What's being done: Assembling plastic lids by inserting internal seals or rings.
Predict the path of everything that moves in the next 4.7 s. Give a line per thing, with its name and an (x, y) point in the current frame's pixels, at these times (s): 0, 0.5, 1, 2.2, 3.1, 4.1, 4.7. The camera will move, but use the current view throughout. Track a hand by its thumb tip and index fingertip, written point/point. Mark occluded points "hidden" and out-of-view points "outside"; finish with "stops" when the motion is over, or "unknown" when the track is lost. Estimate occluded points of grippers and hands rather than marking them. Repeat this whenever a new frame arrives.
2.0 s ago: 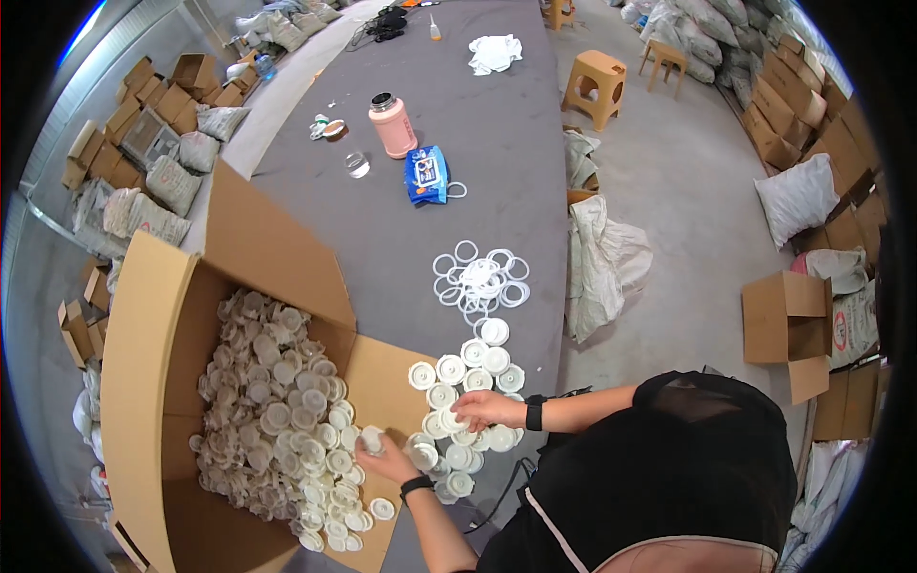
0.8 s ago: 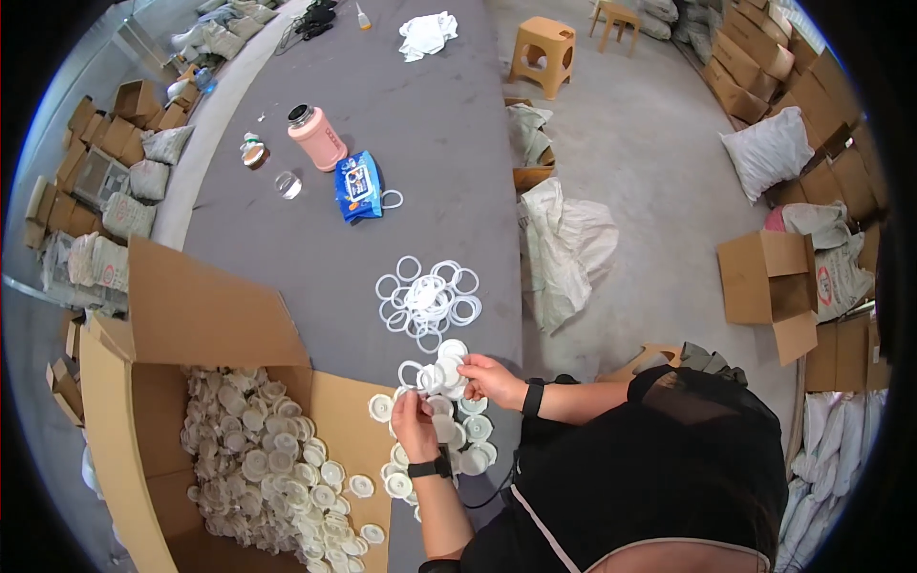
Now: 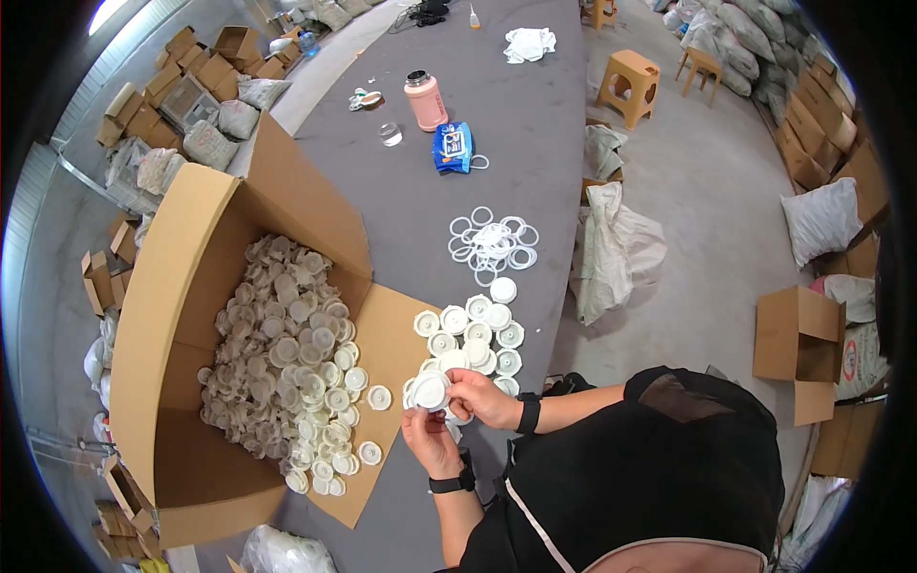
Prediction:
white plastic lid: (430, 391) (441, 446) (434, 439) hidden hidden hidden hidden
white plastic lid: (378, 397) (378, 397) (378, 397) (517, 306) (448, 335) (405, 480) (427, 472)
white sealing ring: (430, 391) (441, 446) (434, 439) hidden hidden hidden hidden
white sealing ring: hidden hidden hidden hidden (453, 329) (402, 493) (424, 478)
left hand: (418, 408)/(417, 407) (409, 443)/(415, 437) (404, 432)/(417, 434) (476, 292)/(465, 291) (441, 340)/(442, 344) (379, 499)/(391, 490) (395, 471)/(406, 475)
right hand: (446, 388)/(441, 392) (438, 418)/(442, 440) (439, 414)/(439, 423) (529, 289)/(528, 299) (468, 321)/(466, 326) (412, 481)/(409, 489) (414, 461)/(419, 468)

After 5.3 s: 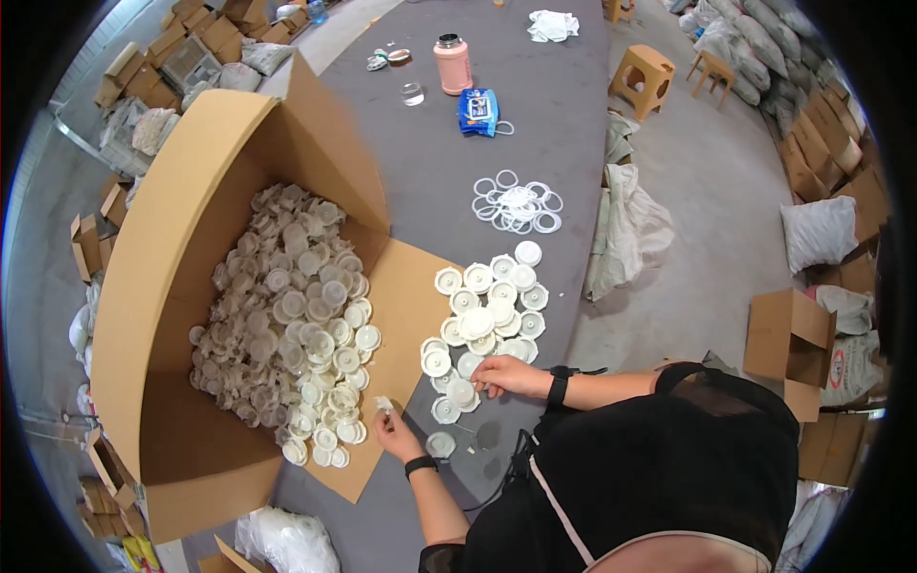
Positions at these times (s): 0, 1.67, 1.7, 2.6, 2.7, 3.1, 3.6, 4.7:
white plastic lid: (384, 407) (468, 330) (466, 333) (416, 448) (416, 449) (402, 451) (414, 472) (437, 486)
white sealing ring: hidden (468, 330) (465, 333) (418, 454) (417, 456) (404, 460) (416, 481) (440, 497)
left hand: (391, 411)/(389, 411) (471, 346)/(468, 342) (469, 352)/(466, 347) (434, 472)/(427, 472) (431, 475)/(424, 475) (407, 481)/(393, 479) (400, 498)/(399, 483) (407, 503)/(419, 489)
right hand: (477, 376)/(473, 380) (485, 334)/(480, 336) (482, 339)/(477, 340) (429, 448)/(430, 450) (428, 445)/(428, 448) (421, 464)/(420, 461) (427, 466)/(428, 481) (446, 481)/(444, 497)

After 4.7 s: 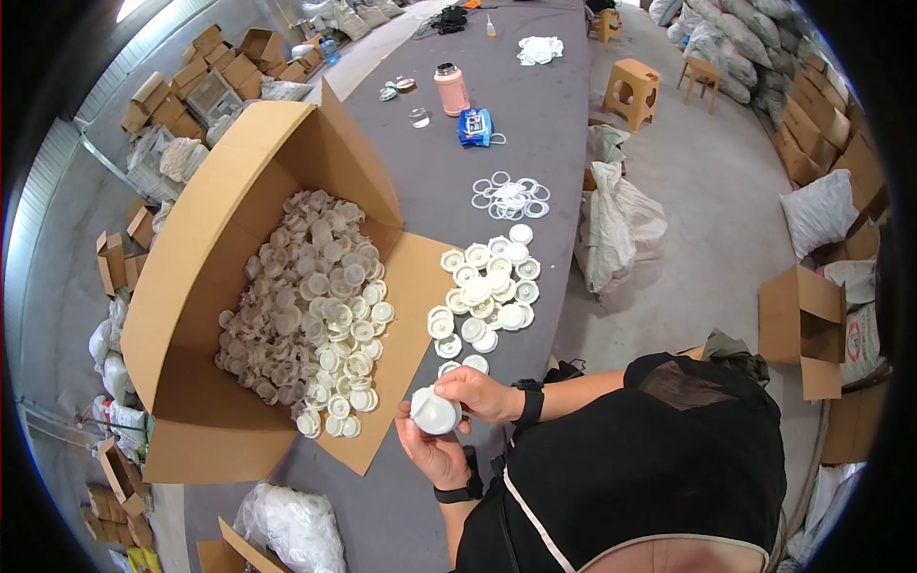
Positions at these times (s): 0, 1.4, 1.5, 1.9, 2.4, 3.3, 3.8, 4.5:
white plastic lid: (381, 312) (381, 312) (381, 312) (398, 297) (521, 231) (467, 263) (444, 313) (459, 369)
white sealing ring: hidden hidden hidden hidden (480, 204) (467, 266) (443, 315) (459, 370)
left hand: (404, 418)/(416, 407) (424, 339)/(415, 343) (407, 323)/(392, 323) (413, 295)/(391, 303) (487, 210)/(485, 207) (465, 285)/(463, 276) (434, 332)/(427, 325) (424, 359)/(434, 355)
right hand: (438, 385)/(438, 408) (508, 277)/(504, 285) (509, 273)/(505, 280) (496, 264)/(492, 273) (533, 230)/(527, 237) (481, 262)/(479, 270) (462, 314)/(460, 321) (452, 342)/(457, 357)

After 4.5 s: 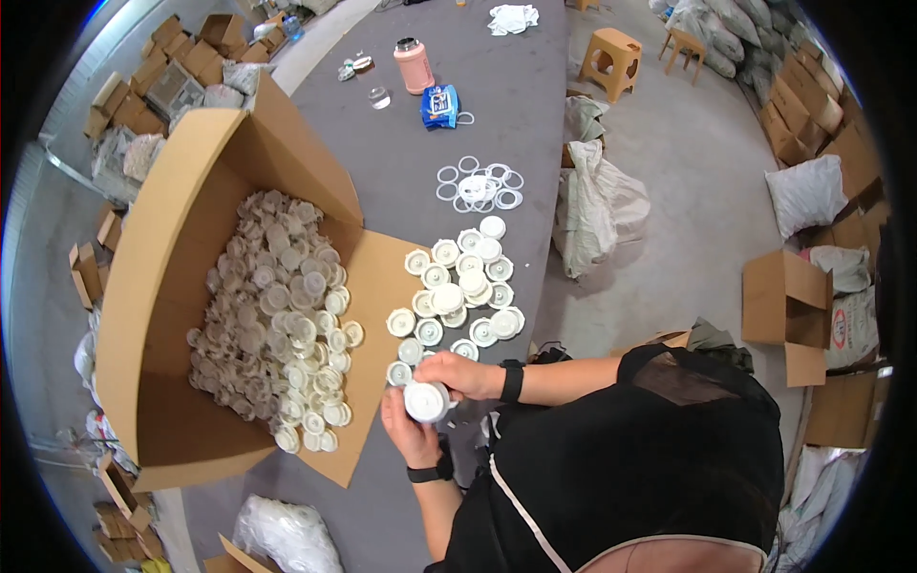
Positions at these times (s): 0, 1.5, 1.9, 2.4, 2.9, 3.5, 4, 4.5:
cream plastic lid: (351, 334) (354, 337) (397, 298) (488, 240) (471, 244) (423, 305) (397, 341) (390, 359)
white sealing ring: hidden hidden hidden (453, 215) (442, 236) (415, 311) (397, 344) (390, 360)
left hand: (388, 389)/(398, 384) (368, 352)/(360, 347) (388, 317)/(392, 319) (449, 217)/(444, 215) (430, 244)/(428, 242) (418, 326)/(413, 317) (407, 373)/(402, 365) (388, 385)/(387, 377)
right hand: (415, 374)/(422, 388) (448, 347)/(444, 349) (421, 296)/(418, 301) (503, 242)/(499, 251) (481, 245)/(475, 252) (433, 302)/(433, 312) (411, 338)/(412, 346) (409, 369)/(403, 368)

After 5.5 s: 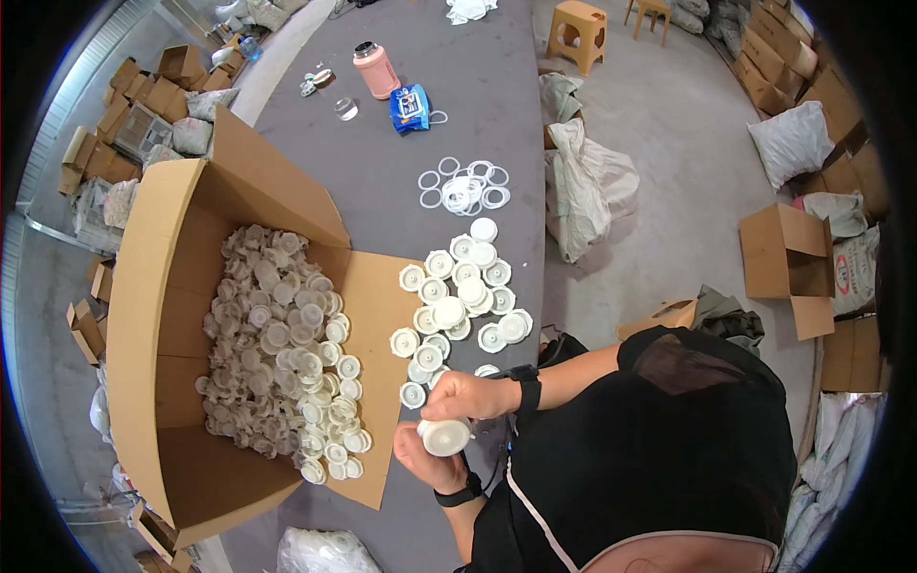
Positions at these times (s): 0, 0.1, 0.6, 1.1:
cream plastic lid: (444, 435) (433, 419) (439, 445) (452, 410)
white sealing ring: (444, 435) (433, 419) hidden hidden
left hand: (397, 434)/(422, 437) (392, 415)/(415, 419) (428, 444)/(433, 447) (458, 425)/(436, 422)
right hand: (427, 413)/(443, 431) (421, 401)/(432, 417) (508, 357)/(502, 331) (519, 340)/(514, 321)

